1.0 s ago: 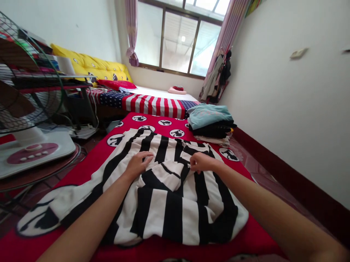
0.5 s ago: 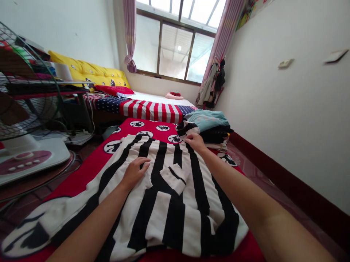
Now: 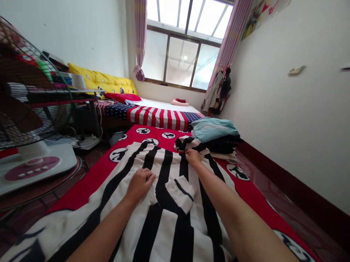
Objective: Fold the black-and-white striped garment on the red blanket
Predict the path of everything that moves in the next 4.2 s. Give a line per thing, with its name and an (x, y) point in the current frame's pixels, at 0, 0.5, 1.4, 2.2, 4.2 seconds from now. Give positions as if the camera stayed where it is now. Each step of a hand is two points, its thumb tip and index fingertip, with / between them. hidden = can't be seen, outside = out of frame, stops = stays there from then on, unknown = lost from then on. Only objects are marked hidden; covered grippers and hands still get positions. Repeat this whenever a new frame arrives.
black-and-white striped garment: (161, 200) (160, 193) (168, 201) (166, 198) (170, 205)
left hand: (155, 175)/(155, 179) (155, 175)/(156, 180) (156, 179)/(158, 171) (156, 178)/(157, 171) (119, 178)/(106, 185)
right hand: (188, 157)/(186, 154) (187, 151)/(187, 149) (209, 159)/(207, 159) (200, 160)/(200, 157) (210, 194)/(207, 181)

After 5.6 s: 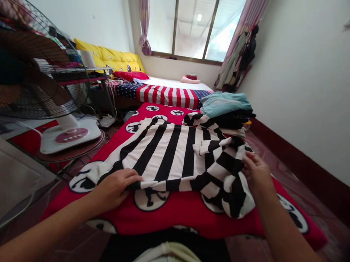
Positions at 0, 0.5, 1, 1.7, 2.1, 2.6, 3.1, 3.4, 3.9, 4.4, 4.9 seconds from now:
black-and-white striped garment: (175, 159) (176, 156) (178, 163) (182, 156) (184, 151) (180, 149) (183, 149) (186, 149) (182, 149) stops
left hand: (124, 189)/(143, 182) (106, 177)/(122, 172) (112, 170)/(118, 169) unknown
right hand: (238, 155)/(240, 153) (215, 188)/(218, 170) (246, 197)/(246, 198) (247, 141)/(246, 144) (232, 144)/(231, 143) (206, 154)/(207, 142) (184, 176)/(181, 161) (184, 176)/(181, 162) (189, 172)/(185, 164) (207, 151)/(204, 142) unknown

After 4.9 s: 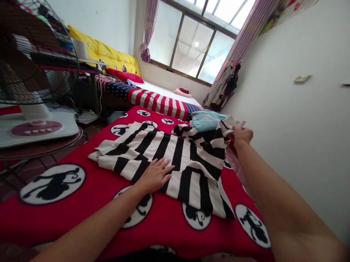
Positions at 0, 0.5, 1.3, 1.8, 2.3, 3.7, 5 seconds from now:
left hand: (172, 175)/(175, 166) (156, 155)/(157, 144) (163, 132)/(158, 123) (183, 116)/(180, 104) (173, 124)/(169, 112) (173, 176)/(175, 165) (143, 174)/(149, 161)

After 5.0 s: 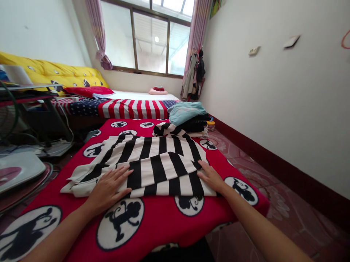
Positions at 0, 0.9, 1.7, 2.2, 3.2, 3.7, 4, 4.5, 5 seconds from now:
left hand: (130, 186)/(133, 170) (108, 181)/(115, 178) (151, 178)/(154, 166) (108, 189)/(116, 174) (105, 183)/(116, 178) (169, 178)/(176, 169) (174, 165)/(179, 162) (174, 169)/(180, 165) (178, 177)/(182, 169)
right hand: (198, 172)/(197, 161) (209, 173)/(201, 173) (160, 169)/(161, 157) (185, 181)/(175, 171) (196, 166)/(193, 159) (187, 186)/(183, 185) (176, 177)/(174, 167) unknown

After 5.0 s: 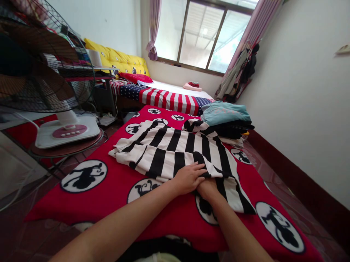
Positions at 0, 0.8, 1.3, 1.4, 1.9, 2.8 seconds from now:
black-and-white striped garment: (180, 154) (183, 156) (186, 155) (188, 155) (181, 158) (186, 156)
left hand: (205, 179)/(209, 172) (200, 182)/(200, 181) (192, 175)/(190, 162) (192, 175)/(190, 162) (172, 151)/(175, 151) (196, 126)/(197, 124)
right hand: (194, 179)/(186, 171) (232, 184)/(222, 182) (196, 175)/(197, 163) (195, 172)/(195, 162) (186, 154)/(183, 153) (187, 154)/(184, 151)

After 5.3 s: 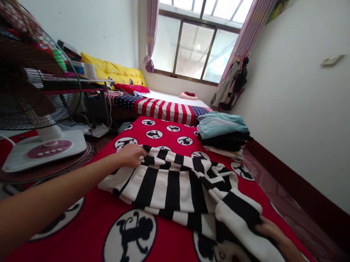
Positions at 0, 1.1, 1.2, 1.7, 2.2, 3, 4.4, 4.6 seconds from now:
black-and-white striped garment: (176, 186) (169, 187) (170, 187) (168, 186) (171, 186) (176, 186) (175, 186) (173, 186)
left hand: (141, 161)/(148, 159) (196, 180)/(198, 173) (196, 180)/(198, 173) (196, 181)/(198, 174) (196, 182)/(198, 173) (127, 151)/(124, 144) (171, 175)/(175, 166) (175, 193)/(181, 182)
right hand: (251, 225)/(249, 220) (219, 169)/(218, 171) (217, 172)/(217, 172) (237, 180)/(236, 181) (197, 170)/(194, 163) (196, 171)/(193, 164) (197, 170)/(194, 165) (201, 170)/(197, 165)

